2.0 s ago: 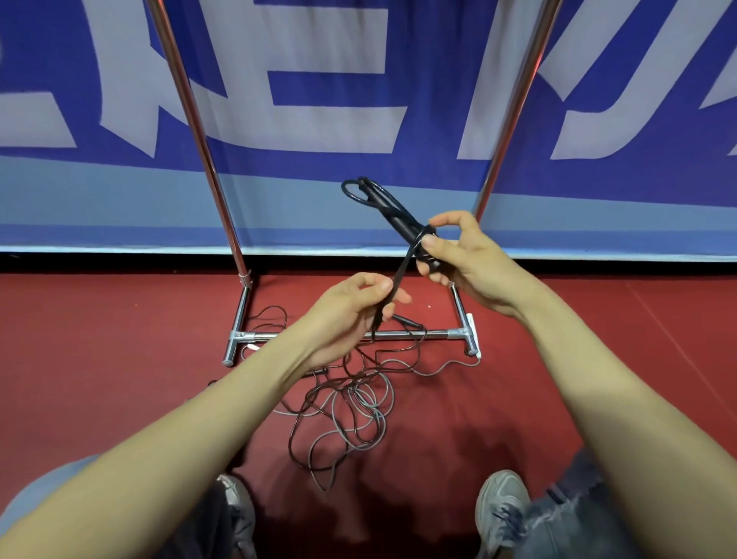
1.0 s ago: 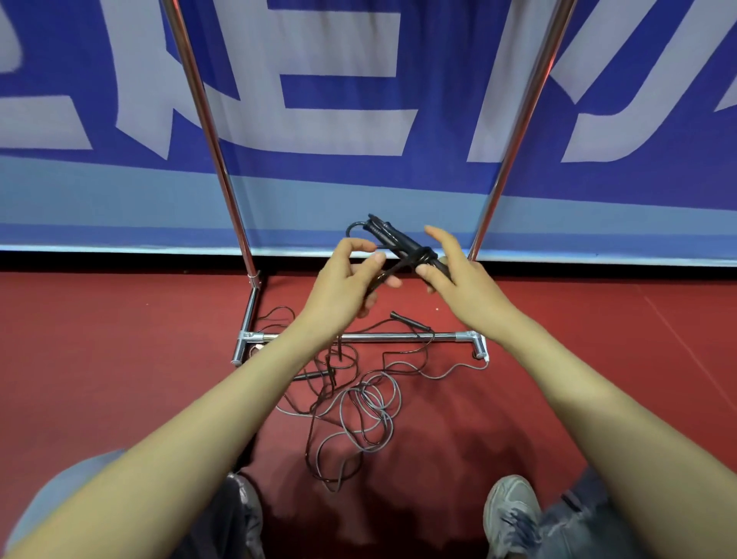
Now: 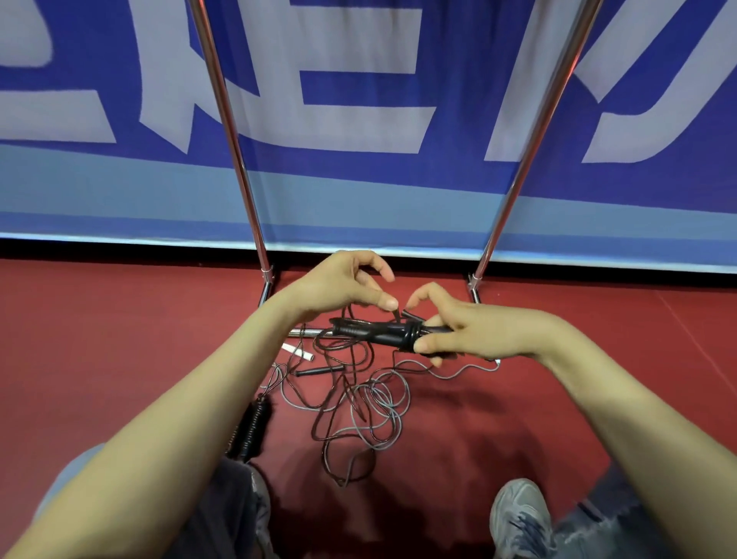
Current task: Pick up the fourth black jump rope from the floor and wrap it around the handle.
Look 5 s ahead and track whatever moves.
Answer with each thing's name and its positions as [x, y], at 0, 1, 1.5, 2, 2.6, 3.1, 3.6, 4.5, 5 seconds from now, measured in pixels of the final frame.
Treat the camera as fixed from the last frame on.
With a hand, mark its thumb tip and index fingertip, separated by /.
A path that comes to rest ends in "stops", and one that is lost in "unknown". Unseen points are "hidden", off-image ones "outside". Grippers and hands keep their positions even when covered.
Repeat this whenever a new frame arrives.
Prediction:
black jump rope: [394, 334] [438, 227] [404, 291] [426, 324] [438, 242] [420, 258] [402, 341] [433, 249] [427, 256]
left hand: [398, 309]/[392, 280] [398, 251]/[399, 253] [395, 307]/[393, 284] [417, 302]/[417, 279] [403, 270]/[398, 268] [385, 289]/[379, 276] [394, 321]/[388, 291] [409, 265]/[389, 223] [381, 278]/[375, 265]
right hand: [411, 346]/[404, 317] [444, 247]/[446, 221] [428, 303]/[401, 281] [434, 336]/[429, 317] [445, 259]/[439, 218] [437, 282]/[415, 242] [413, 356]/[390, 326] [436, 267]/[428, 214] [440, 288]/[416, 238]

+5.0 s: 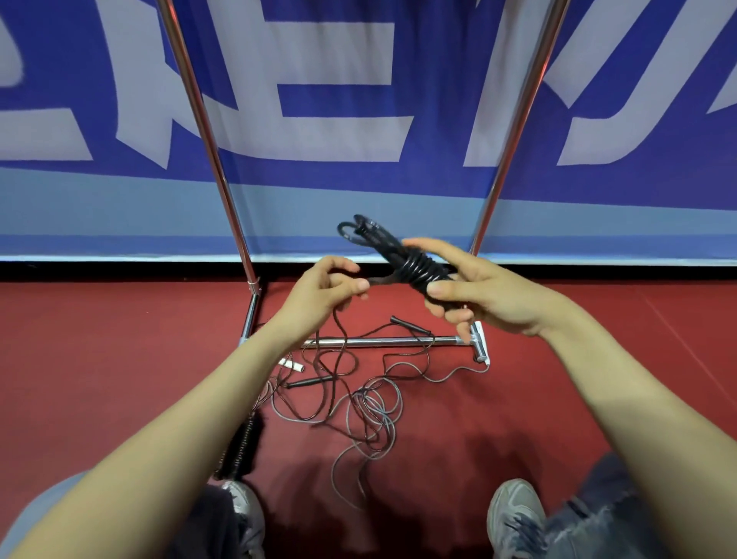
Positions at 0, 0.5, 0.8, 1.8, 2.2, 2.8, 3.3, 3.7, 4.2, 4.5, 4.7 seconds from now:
black jump rope: [409, 264] [398, 336] [404, 280] [394, 328] [397, 307] [395, 255] [386, 264] [393, 279] [393, 281] [380, 265] [377, 261]
left hand: [365, 287]/[359, 275] [380, 307]/[381, 290] [385, 283]/[391, 258] unknown
right hand: [422, 295]/[397, 247] [407, 351]/[403, 324] [405, 300]/[395, 244] [413, 345]/[380, 319] [399, 326]/[389, 268] [398, 280]/[393, 217] [390, 320]/[391, 231] [398, 356]/[388, 234] [391, 342]/[385, 248] [380, 296]/[392, 251] [388, 296]/[393, 258]

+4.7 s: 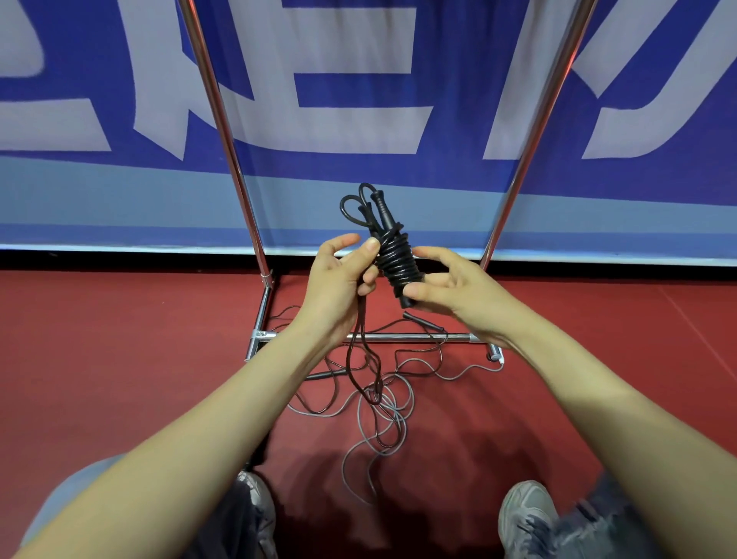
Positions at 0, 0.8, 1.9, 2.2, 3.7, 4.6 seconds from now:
black jump rope: [395, 256] [379, 250] [372, 249] [406, 252] [438, 253] [417, 320]
left hand: [373, 241]/[361, 236] [355, 238]/[344, 239] [349, 239]/[345, 234] [382, 240]/[369, 234] [390, 275]/[383, 257] [393, 290]/[377, 268]
right hand: [405, 293]/[411, 253] [398, 275]/[410, 268] [393, 275]/[409, 250] [377, 286]/[403, 204] [427, 256]/[425, 224] [405, 335]/[402, 275]

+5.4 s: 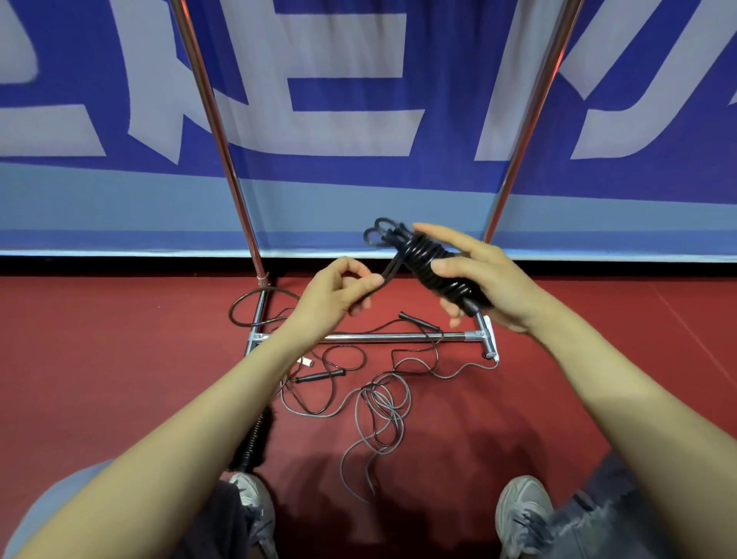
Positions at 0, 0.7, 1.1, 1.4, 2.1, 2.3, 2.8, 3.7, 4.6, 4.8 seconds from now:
black jump rope: [431, 264] [413, 316] [424, 277] [443, 255] [409, 347] [409, 349] [413, 303] [401, 266] [387, 293] [386, 297]
left hand: [379, 279]/[370, 280] [397, 288]/[388, 288] [397, 280]/[392, 279] [396, 271]/[383, 257] [381, 330]/[383, 313] [384, 326]/[390, 309] [385, 289]/[379, 280] [383, 250]/[386, 247] [383, 258]/[370, 233] [383, 260]/[379, 239]
right hand: [426, 270]/[407, 229] [410, 334]/[409, 297] [422, 293]/[397, 246] [438, 270]/[427, 221] [415, 359]/[375, 325] [408, 366]/[396, 314] [406, 320]/[386, 273] [386, 285]/[398, 222] [411, 251]/[417, 253] [413, 246]/[406, 251]

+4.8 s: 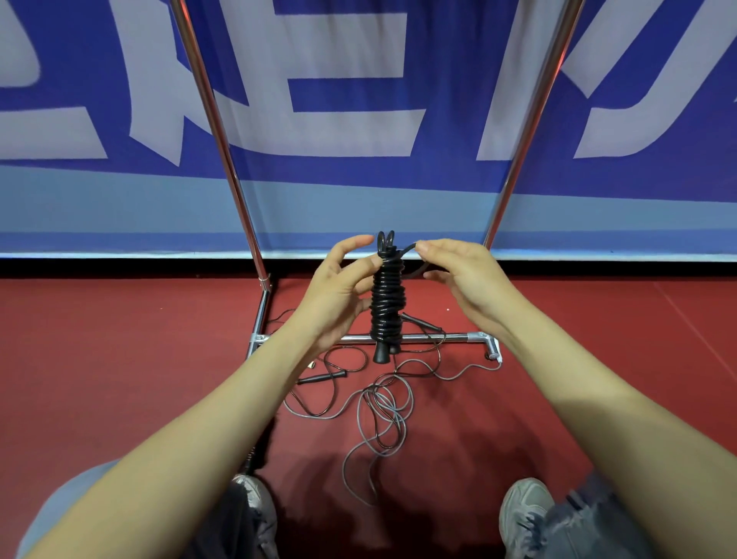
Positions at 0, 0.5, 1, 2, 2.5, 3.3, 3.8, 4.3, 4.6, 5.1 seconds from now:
black jump rope: [387, 299] [379, 305] [370, 292] [372, 291] [383, 302] [376, 306] [376, 307] [373, 301] [375, 318] [389, 310]
left hand: [383, 261]/[379, 240] [378, 265]/[380, 262] [385, 254]/[366, 244] [394, 273]/[376, 242] [404, 282]/[385, 242] [401, 283]/[398, 253] [403, 291]/[410, 267] [395, 274]/[400, 238] [405, 291]/[409, 255] [415, 319]/[397, 263]
right hand: [414, 247]/[407, 252] [394, 258]/[391, 255] [398, 262]/[398, 250] [415, 257]/[415, 244] [427, 262]/[419, 257] [424, 265]/[419, 261] [417, 271]/[416, 248] [422, 265]/[410, 249] [415, 271]/[417, 263] [413, 277]/[411, 279]

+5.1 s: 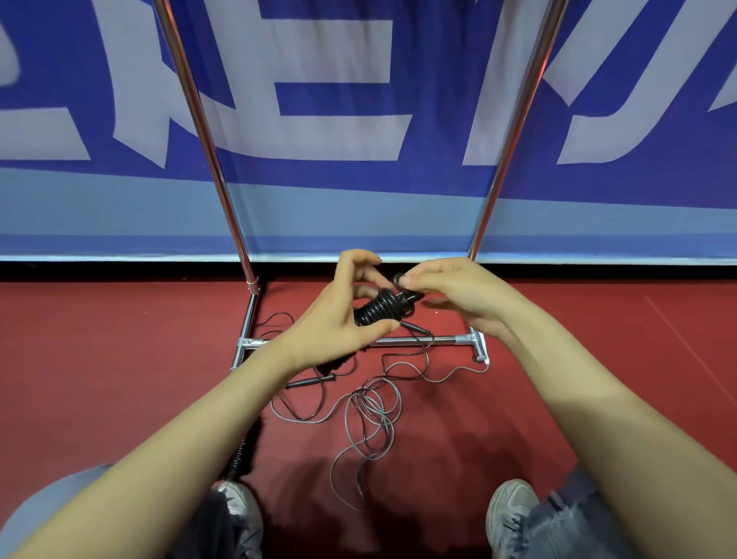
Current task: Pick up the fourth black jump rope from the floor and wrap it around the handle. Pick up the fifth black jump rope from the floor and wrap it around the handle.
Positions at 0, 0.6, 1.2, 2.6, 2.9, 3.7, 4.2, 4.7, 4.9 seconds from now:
black jump rope: [372, 313] [382, 338] [369, 334] [304, 365] [276, 412] [260, 435] [269, 424] stops
black jump rope: [367, 376] [367, 376] [367, 376] [367, 376] [367, 376] [367, 376] [367, 376] [375, 390] [375, 382]
left hand: [398, 322]/[380, 266] [414, 333]/[405, 284] [401, 295]/[380, 251] [310, 356]/[302, 344] [271, 412]/[273, 399] [240, 443]/[238, 422] [342, 386]/[342, 372] [365, 396]/[365, 388] [364, 385]/[363, 384]
right hand: [396, 281]/[395, 283] [401, 267]/[403, 273] [397, 257]/[397, 263] [306, 379]/[323, 332] [276, 431]/[290, 386] [268, 448]/[278, 409] [395, 387]/[391, 367] [389, 388]/[382, 381] [391, 382]/[391, 379]

